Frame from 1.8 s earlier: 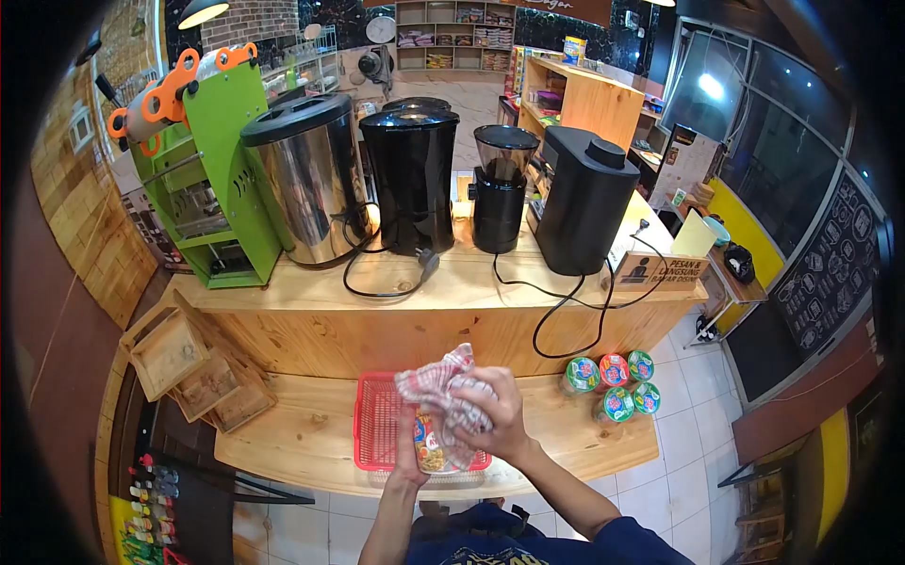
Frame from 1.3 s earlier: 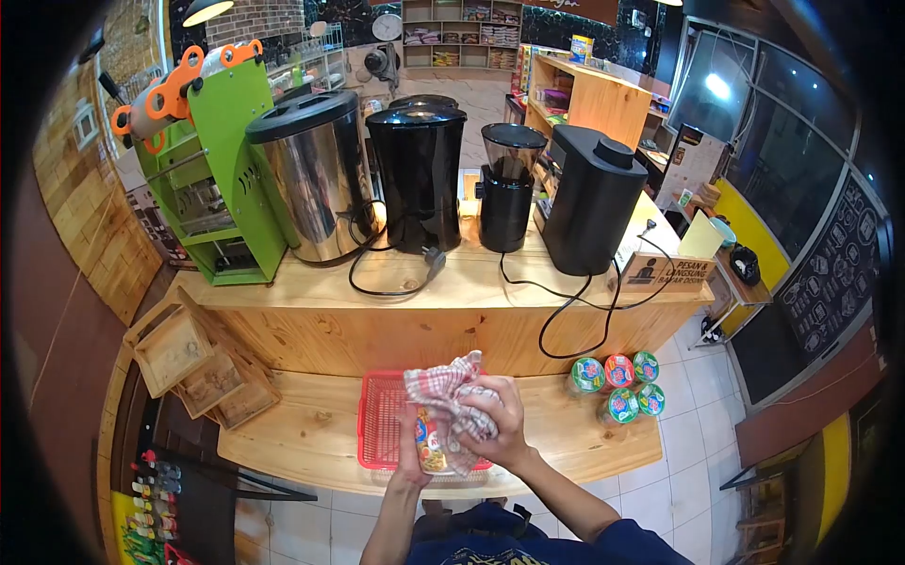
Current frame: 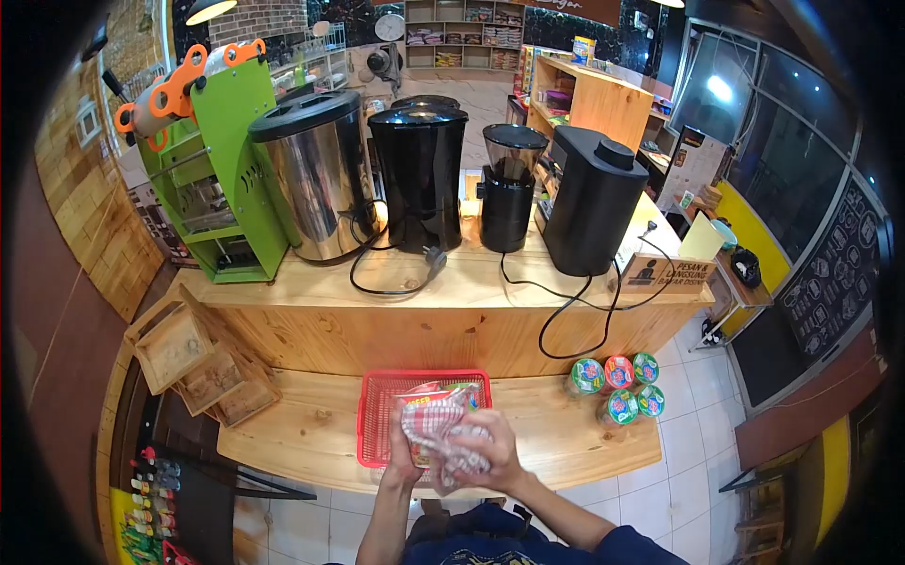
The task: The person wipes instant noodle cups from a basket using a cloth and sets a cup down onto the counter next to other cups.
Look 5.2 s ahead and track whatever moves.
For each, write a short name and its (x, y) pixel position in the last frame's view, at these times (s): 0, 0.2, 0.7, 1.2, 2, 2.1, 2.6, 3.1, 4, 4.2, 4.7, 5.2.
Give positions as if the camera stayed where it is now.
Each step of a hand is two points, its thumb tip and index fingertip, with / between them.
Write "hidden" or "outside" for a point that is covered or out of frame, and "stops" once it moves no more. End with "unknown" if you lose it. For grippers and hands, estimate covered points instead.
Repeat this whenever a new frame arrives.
red and white checkered cloth: (445, 439) (467, 403) (464, 402) (462, 405) (434, 450) (443, 430) (443, 428) (442, 424) (440, 448) (463, 407) (456, 415) (457, 414)
red and yellow instant noodle cup: (428, 431) (445, 442) (438, 441) (436, 442) (420, 429) (423, 432) (425, 432) (422, 431) (426, 426) (440, 437) stops
left hand: (392, 400)/(437, 394) (411, 411)/(452, 404) (406, 409)/(445, 400) (405, 412)/(445, 404) (382, 401)/(427, 392) (386, 401)/(427, 393) (389, 402)/(437, 396) (386, 404)/(429, 399) (388, 402)/(435, 395) (405, 408)/(450, 399) stops
right hand: (449, 463)/(454, 436) (470, 426)/(481, 394) (462, 426)/(474, 395) (460, 429)/(471, 397) (442, 474)/(444, 445) (448, 462)/(450, 432) (448, 457)/(450, 428) (444, 456)/(449, 427) (446, 473)/(450, 446) (463, 434)/(472, 403) (455, 444)/(461, 415) (455, 440)/(463, 411)

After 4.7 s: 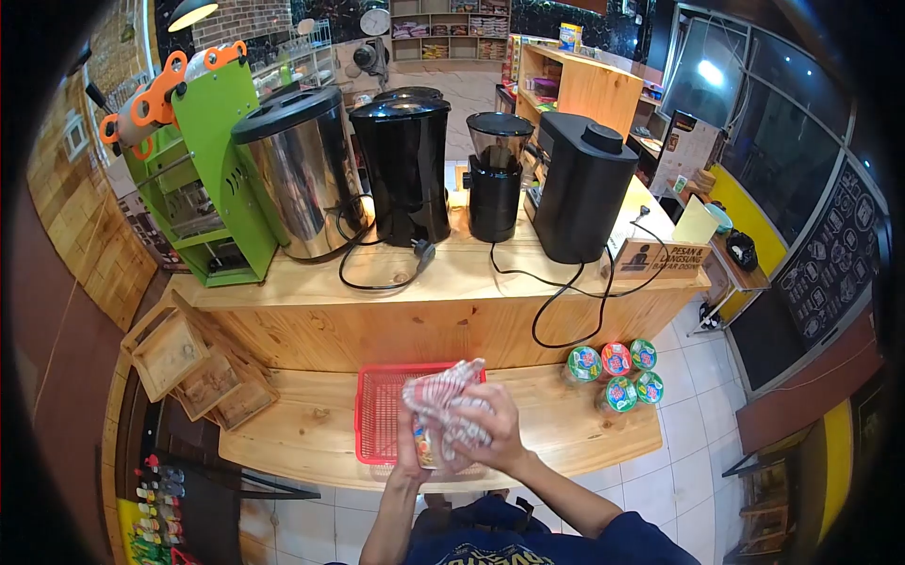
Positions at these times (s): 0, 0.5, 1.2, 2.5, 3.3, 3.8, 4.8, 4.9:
red and yellow instant noodle cup: (430, 434) (429, 433) (434, 434) (421, 431) (417, 430) (422, 428) (415, 416) (410, 421)
left hand: (396, 401)/(440, 393) (398, 400)/(441, 395) (398, 400)/(440, 392) (384, 401)/(431, 395) (385, 397)/(440, 386) (388, 397)/(439, 384) (380, 388)/(425, 382) (373, 389)/(416, 379)
right hand: (448, 439)/(453, 410) (448, 435)/(454, 406) (452, 436)/(461, 406) (446, 453)/(446, 426) (446, 456)/(450, 428) (452, 452)/(454, 423) (445, 431)/(446, 402) (440, 446)/(441, 417)

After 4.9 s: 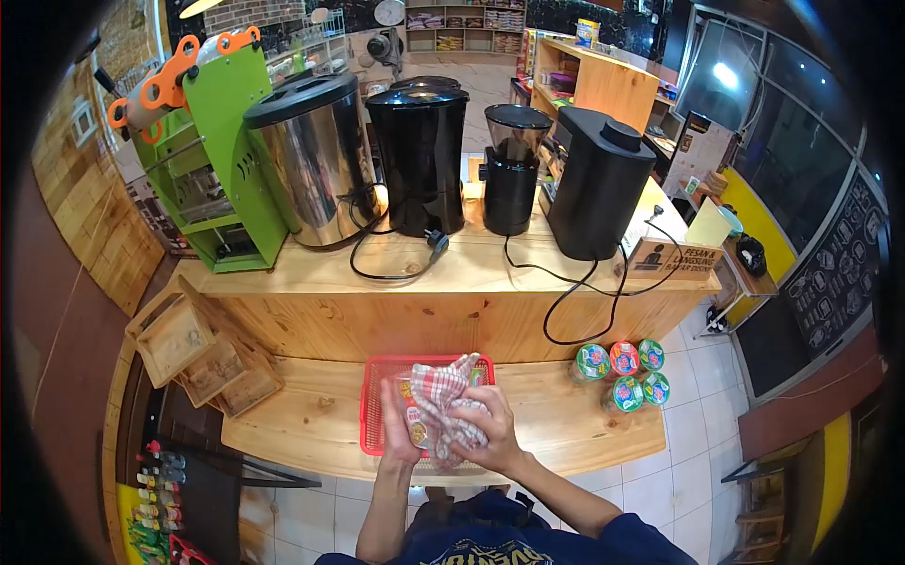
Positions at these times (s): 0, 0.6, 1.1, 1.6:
left hand: (382, 380)/(426, 372) (404, 378)/(440, 369) (405, 392)/(437, 377) (404, 400)/(443, 386)
right hand: (448, 440)/(451, 412) (451, 419)/(456, 389) (455, 430)/(460, 400) (454, 435)/(457, 407)

